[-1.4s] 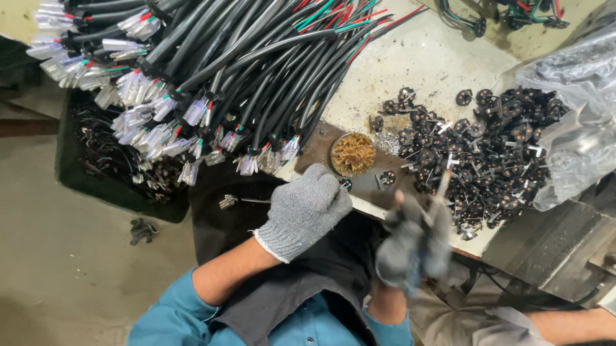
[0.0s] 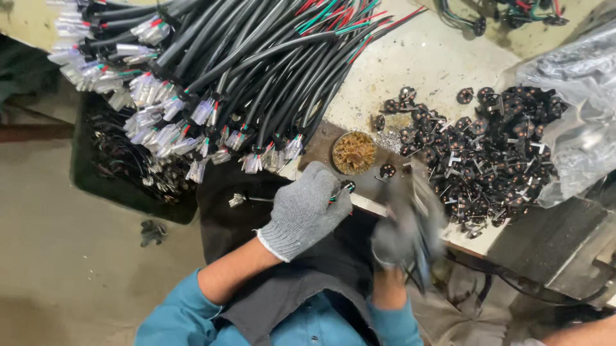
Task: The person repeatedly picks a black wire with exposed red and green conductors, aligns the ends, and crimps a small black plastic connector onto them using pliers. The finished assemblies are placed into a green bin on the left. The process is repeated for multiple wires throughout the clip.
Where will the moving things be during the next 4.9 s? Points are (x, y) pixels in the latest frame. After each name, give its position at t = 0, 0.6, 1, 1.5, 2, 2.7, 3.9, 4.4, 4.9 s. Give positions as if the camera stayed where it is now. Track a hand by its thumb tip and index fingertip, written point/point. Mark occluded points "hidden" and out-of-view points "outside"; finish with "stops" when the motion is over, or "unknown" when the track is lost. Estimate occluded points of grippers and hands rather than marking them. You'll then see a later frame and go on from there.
blue-handled soldering iron: (421, 231) (398, 248) (401, 237) (413, 218) (408, 217) (366, 211) (362, 210) (366, 213) (367, 212)
black cable with red and green wires and round connector: (335, 195) (344, 219) (342, 221) (322, 193) (323, 184) (325, 195) (326, 193) (330, 194) (332, 193)
left hand: (347, 193)/(335, 185) (340, 239)/(346, 226) (348, 239)/(348, 226) (332, 193)/(326, 188) (336, 189)/(326, 181) (335, 196)/(328, 190) (332, 196)/(327, 195) (343, 203)/(324, 198) (338, 200)/(325, 196)
right hand: (433, 241)/(445, 219) (364, 233)/(379, 226) (365, 233)/(405, 214) (384, 199)/(427, 198) (375, 203)/(407, 203) (331, 202)/(350, 192) (342, 196)/(352, 195) (346, 200)/(354, 198) (352, 195)/(357, 195)

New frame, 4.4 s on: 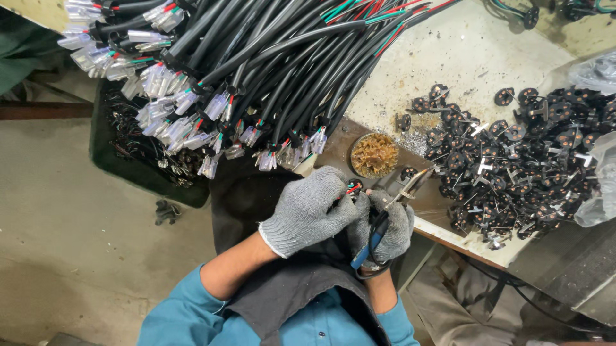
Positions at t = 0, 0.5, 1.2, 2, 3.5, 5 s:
blue-handled soldering iron: (383, 214) (383, 214) (390, 248) (371, 241) (399, 239) (409, 238)
left hand: (360, 204)/(340, 198) (354, 200)/(341, 195) (362, 206)/(342, 202) (361, 202)/(345, 195) (358, 204)/(352, 190) (360, 202)/(347, 191)
right hand: (362, 199)/(371, 198) (369, 194)/(375, 195) (379, 242)/(384, 228) (353, 242)/(366, 229) (392, 222)/(386, 216) (395, 231)/(396, 210)

